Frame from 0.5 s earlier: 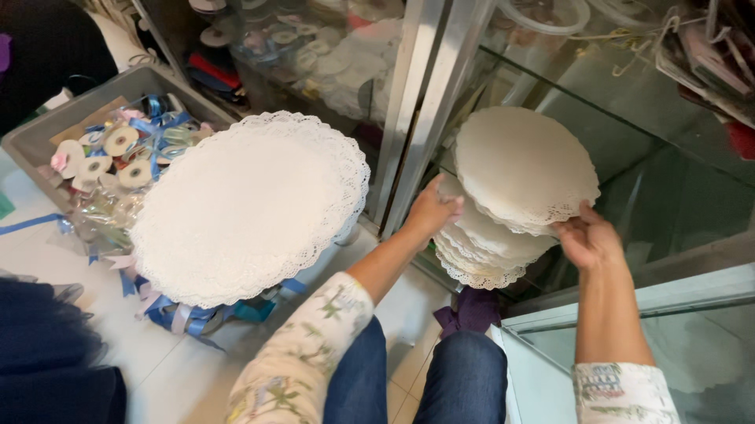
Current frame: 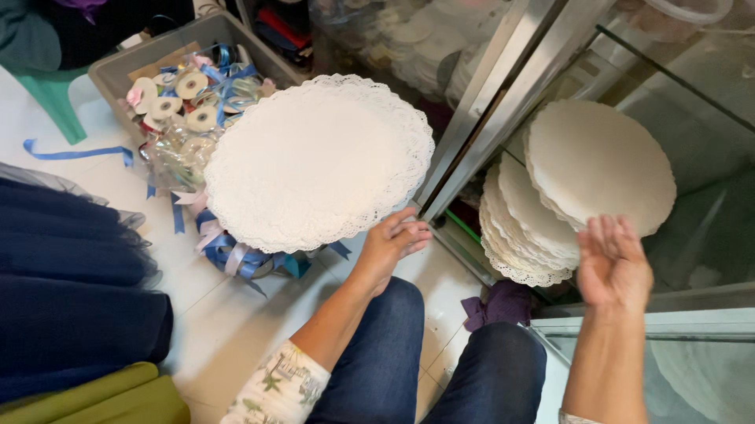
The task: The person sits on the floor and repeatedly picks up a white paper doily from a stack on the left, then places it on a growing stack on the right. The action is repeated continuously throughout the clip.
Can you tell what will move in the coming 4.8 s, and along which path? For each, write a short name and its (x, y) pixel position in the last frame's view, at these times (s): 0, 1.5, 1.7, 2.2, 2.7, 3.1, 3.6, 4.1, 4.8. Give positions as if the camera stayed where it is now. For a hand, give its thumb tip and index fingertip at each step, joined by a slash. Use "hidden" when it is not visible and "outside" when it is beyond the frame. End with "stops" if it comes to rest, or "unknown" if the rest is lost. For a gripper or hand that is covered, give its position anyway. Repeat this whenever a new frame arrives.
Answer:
round white paper doily: hidden (335, 155) (335, 155) (334, 153) (329, 169) (332, 176) (372, 182) (492, 204) (606, 181)
left hand: (416, 228)/(415, 209) (336, 236)/(337, 223) (338, 235)/(339, 222) (312, 210)/(332, 211) (325, 223)/(315, 218) (332, 231)/(318, 222) (368, 237)/(354, 225) (463, 263)/(454, 251) (557, 217)/(545, 209)
right hand: (610, 231)/(621, 219) (382, 211)/(380, 209) (385, 204)/(382, 204) (372, 210)/(371, 215) (388, 198)/(386, 201) (388, 199)/(390, 190) (428, 208)/(431, 192) (530, 261)/(535, 243) (621, 236)/(632, 229)

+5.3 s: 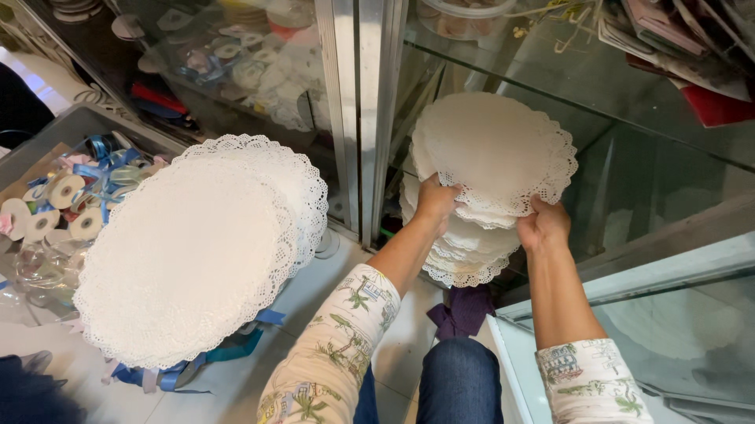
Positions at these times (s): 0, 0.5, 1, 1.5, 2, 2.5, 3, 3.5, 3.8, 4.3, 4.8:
round white paper doily: hidden hidden hidden hidden (209, 245) (209, 245) (204, 254) (199, 272) (209, 281) (236, 268) (305, 257)
left hand: (457, 186)/(451, 180) (458, 181)/(449, 175) (447, 177)/(426, 161) (397, 233)/(384, 208) (269, 326)/(260, 302) (228, 351)/(229, 331) (225, 347)/(243, 325) (208, 331)/(213, 315) (227, 334)/(223, 318) (244, 338)/(239, 324) (299, 330)/(298, 314)
right hand: (538, 199)/(549, 190) (544, 190)/(553, 181) (560, 199)/(571, 191) (509, 248)/(525, 230) (325, 287)/(325, 266) (293, 279)/(294, 278) (293, 275)/(291, 276) (293, 300)/(289, 301) (297, 278)/(295, 285) (305, 268)/(307, 253) (379, 279)/(380, 258)

